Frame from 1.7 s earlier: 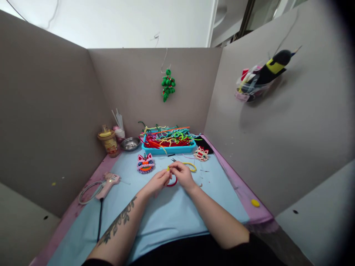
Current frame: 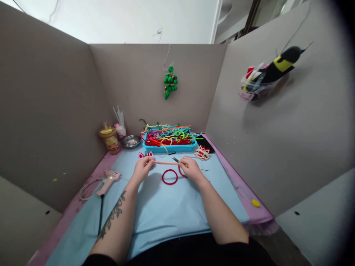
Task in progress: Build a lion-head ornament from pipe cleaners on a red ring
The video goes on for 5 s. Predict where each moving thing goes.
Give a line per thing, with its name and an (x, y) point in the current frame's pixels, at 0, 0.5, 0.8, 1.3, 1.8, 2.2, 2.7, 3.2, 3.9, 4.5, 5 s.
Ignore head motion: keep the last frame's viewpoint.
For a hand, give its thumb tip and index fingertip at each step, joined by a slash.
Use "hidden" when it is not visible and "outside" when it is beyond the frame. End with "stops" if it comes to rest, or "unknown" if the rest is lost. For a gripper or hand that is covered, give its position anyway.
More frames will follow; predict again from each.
red and yellow scissors: (180, 166) (180, 166) (180, 166) (183, 166) (180, 159) (176, 172) (174, 176) stops
bunch of yellow and pink pipe cleaners: (166, 163) (159, 160) (156, 165) (156, 169) (155, 170) (154, 170) (154, 170) (154, 171) (159, 170) stops
left hand: (155, 161)/(155, 164) (160, 160)/(161, 154) (155, 157)/(156, 162) (160, 161)/(159, 166) (158, 161)/(156, 166) (157, 162)/(156, 168) (158, 164)/(155, 169) (158, 163)/(155, 169) (161, 168)/(159, 175) (162, 170)/(158, 175) (161, 167)/(158, 172)
right hand: (180, 163)/(179, 168) (168, 170)/(168, 173) (164, 173)/(163, 178) (190, 167)/(189, 166) (179, 161)/(177, 160) (181, 165)/(167, 178) (181, 167)/(167, 182) (181, 167)/(168, 183) (181, 168)/(167, 184) (180, 166)/(172, 182) (176, 163)/(171, 179)

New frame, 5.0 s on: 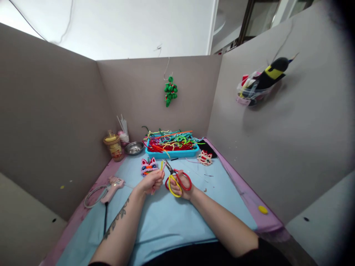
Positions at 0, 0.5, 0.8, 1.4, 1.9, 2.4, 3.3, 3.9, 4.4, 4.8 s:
red and yellow scissors: (176, 180) (191, 165) (185, 168) (186, 168) (186, 168) (186, 168) (181, 166) (187, 168) stops
bunch of yellow and pink pipe cleaners: (161, 173) (159, 174) (156, 174) (157, 175) (156, 174) (157, 174) (161, 176) (167, 181) (168, 177) (170, 179)
left hand: (164, 173)/(161, 178) (162, 170)/(160, 175) (160, 167)/(158, 172) (161, 169)/(161, 173) (160, 167)/(160, 172) (160, 167)/(160, 171) (165, 172)/(167, 174) (174, 179)/(175, 183) (172, 180)/(174, 178) (172, 177)/(173, 179)
right hand: (179, 168)/(174, 185) (186, 162)/(188, 167) (187, 171)/(187, 169) (172, 182)/(173, 182) (173, 194)/(173, 191) (173, 195)/(171, 189) (182, 170)/(181, 170) (173, 172)/(175, 176) (175, 169)/(175, 172) (173, 173)/(178, 176)

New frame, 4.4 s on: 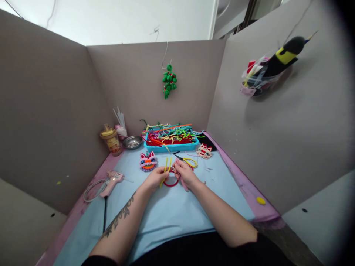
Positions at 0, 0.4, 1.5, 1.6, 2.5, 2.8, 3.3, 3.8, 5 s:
pink pipe cleaner piece: (182, 180) (184, 184) (183, 183) (183, 183) (187, 180) (187, 184) (183, 187) stops
left hand: (171, 174)/(173, 171) (171, 171)/(172, 173) (168, 166)/(166, 167) (167, 166)/(165, 166) (166, 165)/(164, 170) (167, 167)/(165, 171) (171, 170)/(169, 174) (167, 165)/(166, 169) (168, 167)/(167, 170)
right hand: (175, 163)/(175, 166) (172, 167)/(177, 169) (174, 165)/(173, 162) (171, 167)/(171, 164) (177, 167)/(178, 163) (173, 170)/(174, 166) (170, 174)/(172, 173) (170, 174)/(171, 171) (173, 167)/(175, 169)

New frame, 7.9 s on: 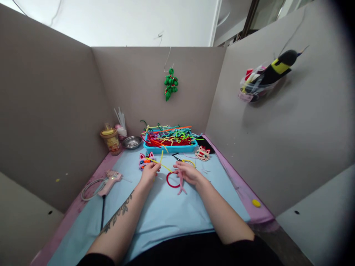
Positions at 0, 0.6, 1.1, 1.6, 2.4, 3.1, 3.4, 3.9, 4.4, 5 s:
bunch of yellow and pink pipe cleaners: (161, 165) (172, 175) (172, 174) (165, 171) (173, 178) (171, 172) (169, 168) stops
pink pipe cleaner piece: (181, 183) (175, 184) (174, 184) (182, 179) (182, 172) (172, 193) stops
left hand: (161, 164)/(160, 167) (175, 176)/(174, 178) (174, 175)/(172, 176) (167, 171)/(165, 172) (175, 180)/(177, 180) (171, 172)/(171, 173) (169, 168)/(168, 169) (170, 169)/(168, 172) stops
right hand: (176, 165)/(176, 163) (172, 169)/(175, 160) (172, 170)/(173, 162) (178, 166)/(179, 161) (187, 157)/(189, 155) (175, 164)/(175, 162) (173, 168)/(172, 164) (170, 170)/(171, 168) (170, 171)/(171, 167) (170, 168)/(171, 167)

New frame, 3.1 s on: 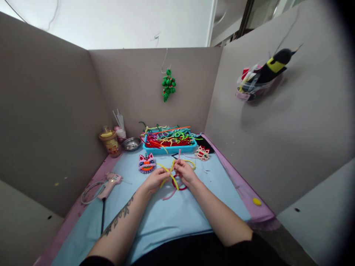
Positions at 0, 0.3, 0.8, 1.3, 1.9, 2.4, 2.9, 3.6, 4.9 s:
left hand: (171, 173)/(171, 174) (169, 169)/(168, 170) (169, 170)/(167, 173) (169, 169)/(167, 172) (169, 170)/(167, 173) (170, 172)/(167, 175) (173, 178)/(168, 182) (167, 170)/(165, 173) (170, 172)/(168, 174)
right hand: (174, 165)/(174, 163) (172, 169)/(172, 165) (169, 171)/(170, 169) (169, 172)/(171, 168) (170, 169)/(171, 168) (173, 166)/(173, 162) (174, 166)/(175, 167) (170, 169)/(172, 163) (170, 171)/(173, 173)

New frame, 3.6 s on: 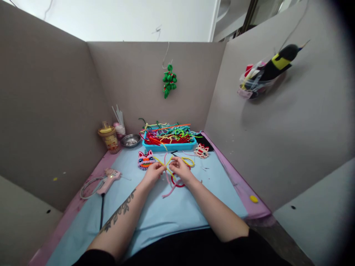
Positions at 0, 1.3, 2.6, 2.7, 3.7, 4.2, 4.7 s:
bunch of yellow and pink pipe cleaners: (166, 168) (168, 168) (168, 167) (168, 167) (167, 178) (171, 172) (171, 170)
left hand: (167, 166)/(164, 170) (169, 169)/(167, 171) (168, 167)/(165, 172) (168, 167)/(164, 173) (169, 175)/(164, 178) (167, 164)/(173, 173) (169, 165)/(172, 170)
right hand: (170, 166)/(171, 160) (169, 168)/(172, 170) (169, 169)/(172, 171) (169, 169)/(172, 171) (170, 174)/(170, 174) (177, 172)/(174, 172) (176, 169)/(173, 169)

